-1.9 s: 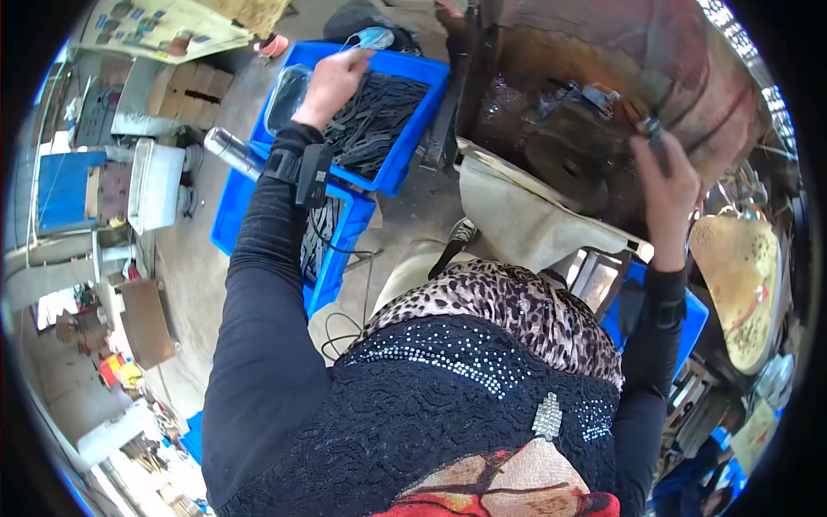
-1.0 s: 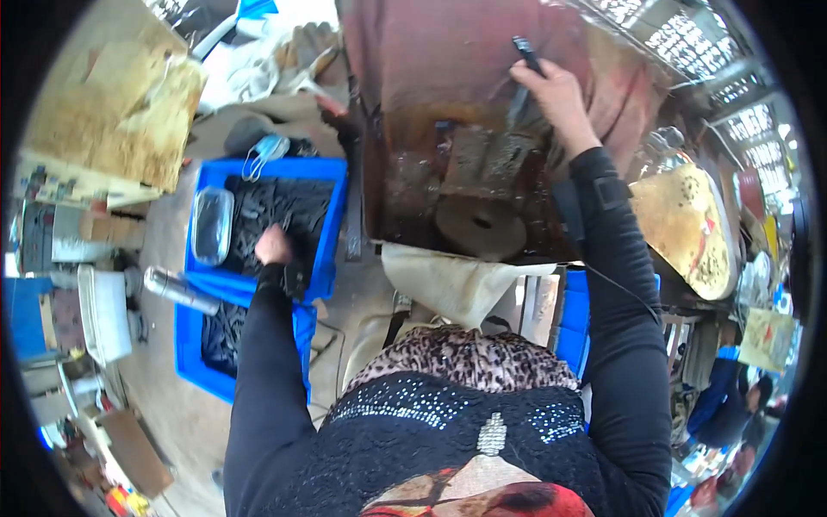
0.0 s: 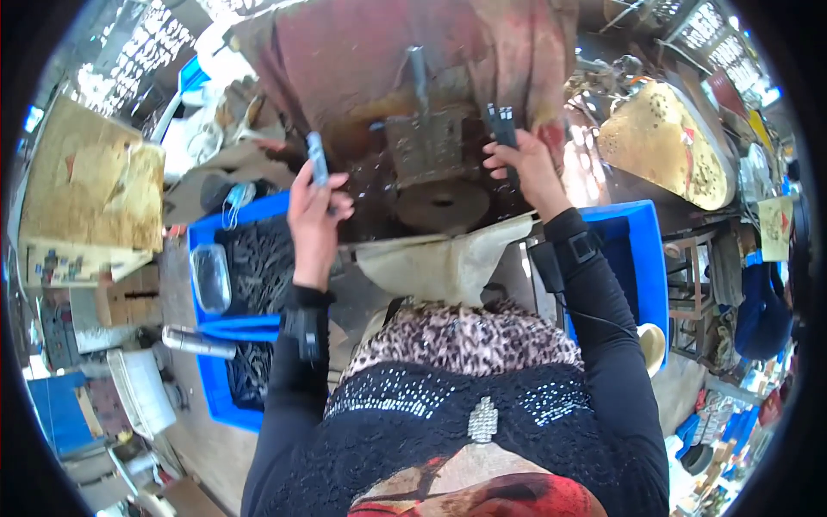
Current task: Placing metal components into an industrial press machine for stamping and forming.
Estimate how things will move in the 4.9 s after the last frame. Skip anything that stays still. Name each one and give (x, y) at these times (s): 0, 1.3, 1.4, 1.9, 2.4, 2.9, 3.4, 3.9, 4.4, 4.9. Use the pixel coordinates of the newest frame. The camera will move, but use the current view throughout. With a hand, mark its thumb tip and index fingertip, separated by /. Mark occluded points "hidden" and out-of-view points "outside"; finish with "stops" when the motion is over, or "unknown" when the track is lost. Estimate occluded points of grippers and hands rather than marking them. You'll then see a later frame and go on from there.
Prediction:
bundle of dark metal strips: (504, 134) (469, 172) (473, 169) hidden hidden hidden hidden hidden hidden hidden
flat dark metal strip: (318, 162) (363, 169) (369, 173) hidden hidden hidden (376, 173) stops
left hand: (324, 187)/(315, 161) (361, 190)/(362, 166) (361, 195)/(363, 171) (372, 205)/(386, 193) (373, 207)/(384, 198) (374, 204)/(385, 198) (367, 198)/(379, 194) (363, 194)/(373, 192) (359, 196)/(369, 192) (364, 201)/(373, 193)
right hand: (496, 148)/(493, 140) (469, 186)/(472, 184) (472, 183)/(476, 182) (469, 191)/(473, 187) (476, 186)/(480, 182) (477, 184)/(481, 179) (475, 191)/(475, 181) (468, 190)/(467, 188) (465, 197)/(464, 195) (468, 187)/(471, 186)

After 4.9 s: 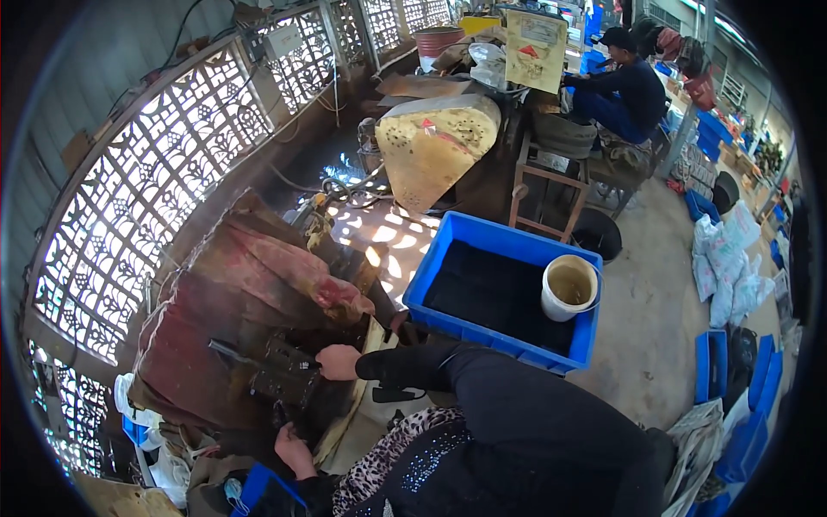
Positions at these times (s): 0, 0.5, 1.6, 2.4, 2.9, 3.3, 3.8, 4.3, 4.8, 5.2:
bundle of dark metal strips: hidden (213, 328) (210, 339) (210, 338) (210, 339) (210, 331) (196, 343) (262, 385) (347, 423) (325, 382)
hinged metal clamp plate with lever handle: (273, 370) (268, 368) (265, 371) (260, 374) (260, 378) (266, 375) (283, 381) (308, 389) (310, 399) (280, 432)
flat dark metal strip: hidden hidden hidden hidden hidden hidden hidden hidden (295, 406) (264, 409)
left hand: (291, 434)/(291, 425) (296, 427)/(294, 416) (300, 430)/(298, 419) (304, 430)/(304, 420) (305, 430)/(305, 422) (304, 428)/(304, 420) (289, 434)/(287, 422) (266, 422)/(263, 409) (289, 426)/(290, 427) (275, 430)/(281, 436)
right hand: (323, 371)/(326, 367) (214, 340)/(213, 327) (212, 349)/(214, 336) (213, 348)/(216, 335) (214, 349)/(215, 336) (211, 345)/(216, 335) (208, 353)/(214, 348) (327, 433)/(325, 423) (348, 435)/(343, 428) (325, 388)/(316, 385)

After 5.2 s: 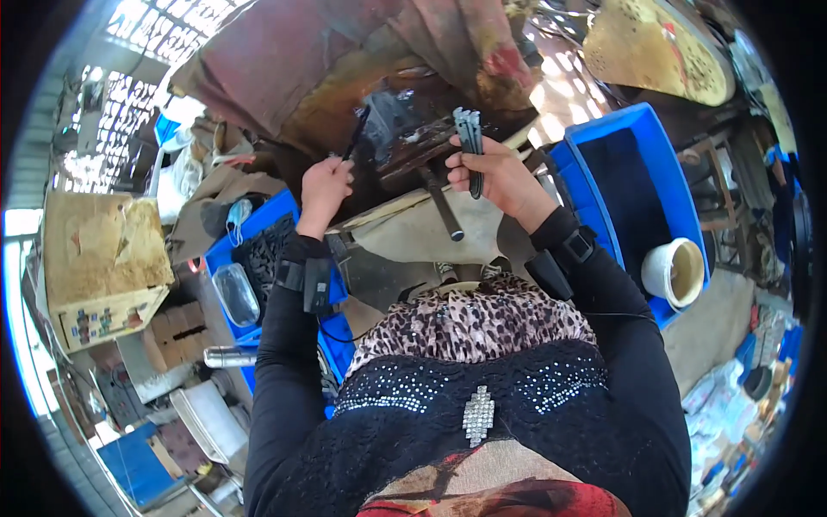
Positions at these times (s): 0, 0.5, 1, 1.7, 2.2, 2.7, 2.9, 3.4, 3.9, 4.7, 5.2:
bundle of dark metal strips: (470, 149) (453, 130) (460, 132) (478, 237) (470, 249) (483, 147) (435, 35) outside outside (493, 123) (493, 137)
hinged metal clamp plate with lever handle: (424, 168) (424, 168) (424, 168) (421, 164) (422, 166) (367, 161) (383, 136) (414, 100) stops
flat dark metal strip: (355, 134) (414, 130) hidden hidden hidden hidden hidden hidden hidden hidden hidden
left hand: (351, 165)/(353, 176) (407, 164)/(406, 174) (419, 178)/(421, 155) (377, 158)/(392, 141) (375, 162)/(392, 146) (267, 226)/(267, 214) (284, 276)/(284, 267) (322, 276)/(321, 267) (320, 273)/(319, 265) (316, 307)/(318, 304) (284, 287)/(283, 283)
right hand: (467, 155)/(453, 143) (441, 133)/(436, 120) (452, 133)/(448, 126) (473, 253)/(465, 231) (478, 256)/(468, 242) (466, 164)/(457, 148) (422, 65)/(419, 52) outside outside (488, 132)/(479, 127) (490, 152)/(490, 148)

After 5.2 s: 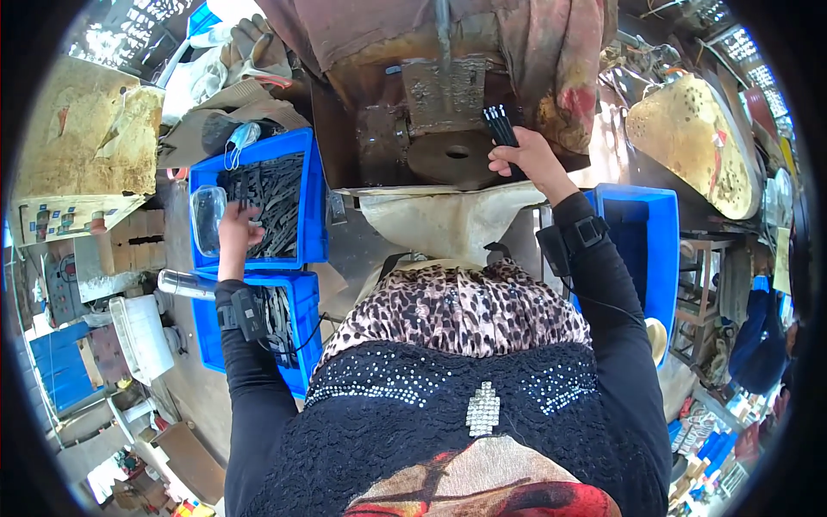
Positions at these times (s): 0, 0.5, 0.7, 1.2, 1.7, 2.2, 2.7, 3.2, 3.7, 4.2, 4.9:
bundle of dark metal strips: (503, 136) (502, 129) (499, 127) (504, 126) (512, 135) (513, 133) (510, 129) (512, 123) (515, 102) (504, 60) (496, 10)
flat dark metal strip: (240, 198) (254, 160) (244, 177) (246, 185) (248, 192) (249, 198) (271, 155) (352, 118) (361, 122) (381, 126) (380, 130)
flat dark metal strip: hidden hidden hidden hidden hidden hidden (261, 155) (335, 110) hidden hidden hidden
left hand: (250, 212)/(251, 208) (261, 176)/(248, 151) (250, 184)/(244, 161) (260, 201)/(255, 198) (279, 204)/(277, 196) (261, 203)/(264, 199) (271, 164)/(282, 154) (343, 127)/(344, 100) (364, 138)/(357, 105) (376, 152)/(387, 144) (379, 152)/(389, 143)
right hand: (494, 148)/(496, 144) (499, 143)/(504, 148) (494, 141)/(500, 147) (499, 142)/(503, 147) (509, 150)/(513, 154) (509, 148)/(514, 153) (505, 143)/(509, 148) (507, 134)/(511, 141) (514, 117)/(518, 125) (505, 77)/(499, 78) (483, 27)/(486, 20)

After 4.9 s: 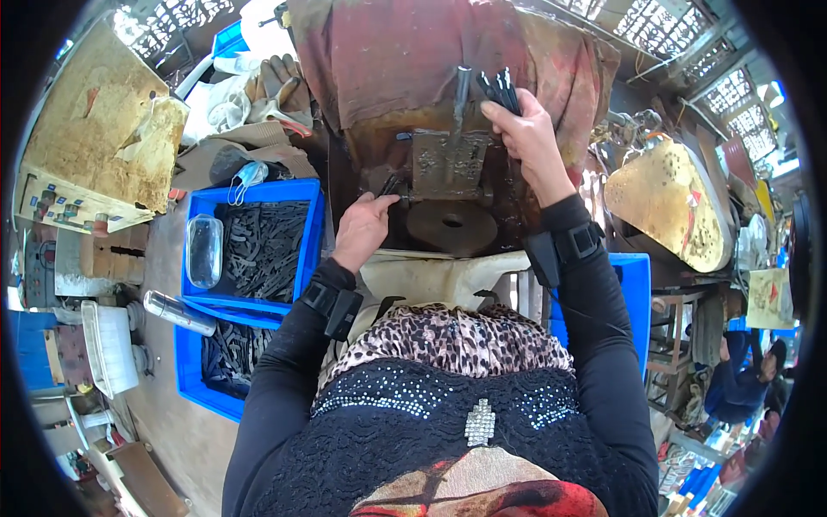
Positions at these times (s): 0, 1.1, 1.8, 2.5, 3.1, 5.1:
bundle of dark metal strips: (501, 96) (463, 57) (459, 57) (440, 54) (431, 54) hidden
flat dark metal strip: (388, 189) (396, 193) (388, 194) (371, 191) (363, 189) (392, 201)
left hand: (385, 208)/(394, 201) (390, 214)/(397, 208) (386, 215)/(393, 209) (370, 210)/(374, 205) (365, 209)/(367, 206) (391, 222)/(392, 220)
right hand: (490, 110)/(492, 103) (451, 67)/(466, 66) (448, 67)/(462, 67) (429, 67)/(441, 64) (421, 69)/(434, 67) unknown

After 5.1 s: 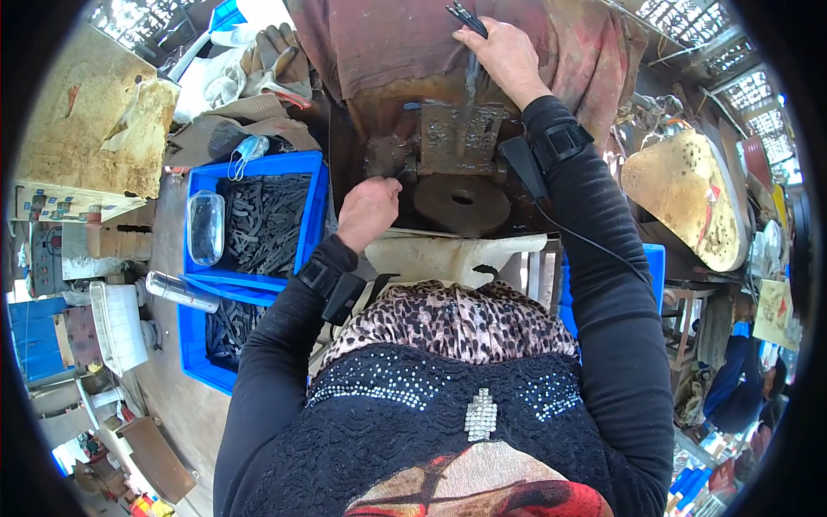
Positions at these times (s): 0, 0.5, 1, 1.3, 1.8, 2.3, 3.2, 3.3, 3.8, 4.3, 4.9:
bundle of dark metal strips: hidden (472, 21) (489, 35) (500, 201) (469, 284) (522, 206) (507, 192) (512, 197) (514, 216) (483, 270) (467, 281)
hinged metal clamp plate with lever handle: hidden (463, 120) (472, 122) (473, 164) (473, 197) stops
flat dark metal strip: hidden hidden hidden hidden (436, 157) (421, 139) hidden hidden hidden hidden hidden
flat dark metal strip: (395, 172) (398, 161) (401, 151) (405, 118) hidden hidden (409, 136) (413, 134) (413, 144) (440, 145) (447, 160)
left hand: (394, 193)/(396, 191) (394, 191)/(396, 189) (401, 171)/(403, 165) (406, 143)/(407, 138) (408, 166)/(402, 165) (404, 162)/(396, 166) (398, 165)/(415, 133) (398, 159)/(415, 127) (398, 151)/(409, 137) (417, 161)/(435, 154) (412, 161)/(437, 155)

